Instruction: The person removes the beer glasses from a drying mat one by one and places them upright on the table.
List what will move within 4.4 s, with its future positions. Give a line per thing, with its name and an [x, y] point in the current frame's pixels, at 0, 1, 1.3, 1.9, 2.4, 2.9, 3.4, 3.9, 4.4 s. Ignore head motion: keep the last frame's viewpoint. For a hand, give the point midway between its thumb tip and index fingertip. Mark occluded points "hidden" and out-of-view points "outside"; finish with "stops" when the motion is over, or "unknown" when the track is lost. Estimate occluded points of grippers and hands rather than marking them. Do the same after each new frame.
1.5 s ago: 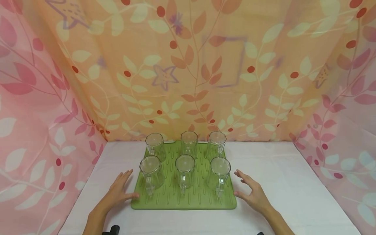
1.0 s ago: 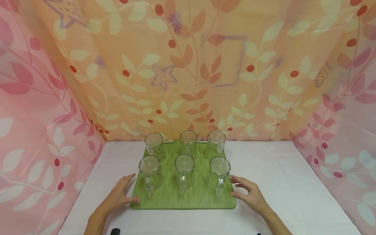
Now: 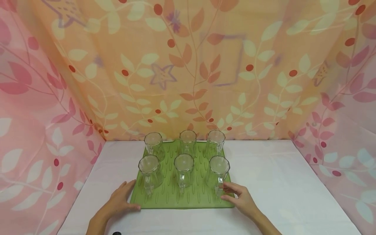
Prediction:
right hand: [221, 191] [218, 192] [218, 193] [219, 193] [224, 190] [230, 185] [235, 182] [235, 181] [238, 180]

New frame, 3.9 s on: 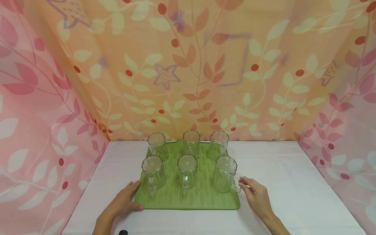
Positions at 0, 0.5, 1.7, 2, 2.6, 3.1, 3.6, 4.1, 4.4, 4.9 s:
clear glass beer mug: [225, 174] [226, 173] [231, 161] [232, 157] [230, 149] [227, 145] [225, 141] [220, 141] [216, 142] [214, 144]
right hand: [239, 183] [242, 182] [248, 172] [249, 168] [247, 161] [245, 157] [242, 154] [238, 156] [235, 156] [230, 157]

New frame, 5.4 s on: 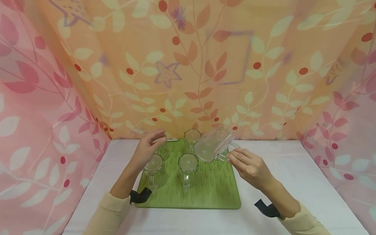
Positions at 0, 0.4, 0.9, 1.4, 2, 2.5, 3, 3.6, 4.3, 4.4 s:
clear glass beer mug: [212, 144] [210, 145] [208, 145] [207, 146] [207, 146] [205, 146] [205, 146] [204, 144] [203, 148] [203, 148]
left hand: [164, 135] [180, 133] [193, 136] [201, 139] [203, 143] [203, 143] [201, 143] [199, 145] [199, 147] [199, 148]
right hand: [229, 159] [227, 160] [224, 162] [223, 163] [222, 164] [220, 164] [220, 164] [223, 157] [230, 149] [231, 149]

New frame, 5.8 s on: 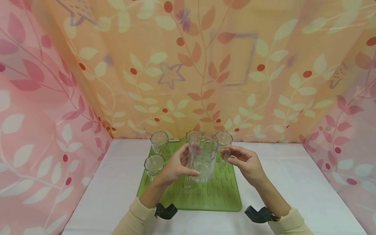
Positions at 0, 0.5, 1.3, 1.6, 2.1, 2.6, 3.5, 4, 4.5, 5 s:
clear glass beer mug: [203, 159] [204, 161] [204, 161] [205, 161] [204, 161] [205, 159] [214, 148] [224, 140] [237, 132] [247, 129]
left hand: [198, 160] [199, 163] [199, 164] [200, 165] [199, 164] [198, 161] [189, 159] [172, 159] [156, 159] [145, 165]
right hand: [226, 155] [226, 158] [226, 159] [226, 160] [226, 159] [228, 158] [236, 151] [245, 145] [258, 140] [266, 138]

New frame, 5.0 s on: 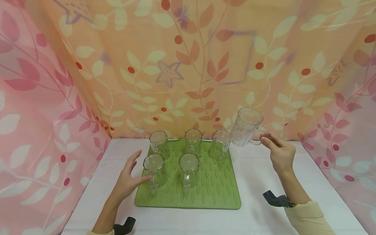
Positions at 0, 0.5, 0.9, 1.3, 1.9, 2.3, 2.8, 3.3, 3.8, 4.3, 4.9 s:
clear glass beer mug: [246, 127] [251, 129] [252, 133] [252, 136] [254, 139] [250, 139] stops
left hand: [144, 164] [137, 174] [141, 183] [142, 190] [142, 193] stops
right hand: [265, 136] [269, 138] [268, 142] [266, 143] [265, 146] [261, 147] [258, 148] [264, 149] [254, 151] [235, 160] [209, 174]

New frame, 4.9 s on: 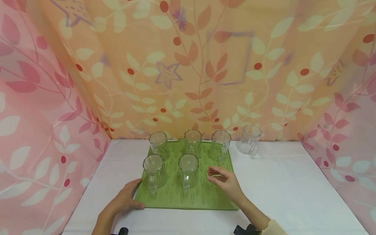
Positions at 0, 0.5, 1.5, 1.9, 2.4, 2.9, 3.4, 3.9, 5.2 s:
clear glass beer mug: [189, 171] [189, 171] [189, 170] [191, 171] [195, 170] [199, 170] [200, 169] [203, 165] [210, 149]
right hand: [208, 175] [192, 185] [185, 191] [193, 189] [206, 182] [214, 176] [216, 174] [219, 170] [228, 153]

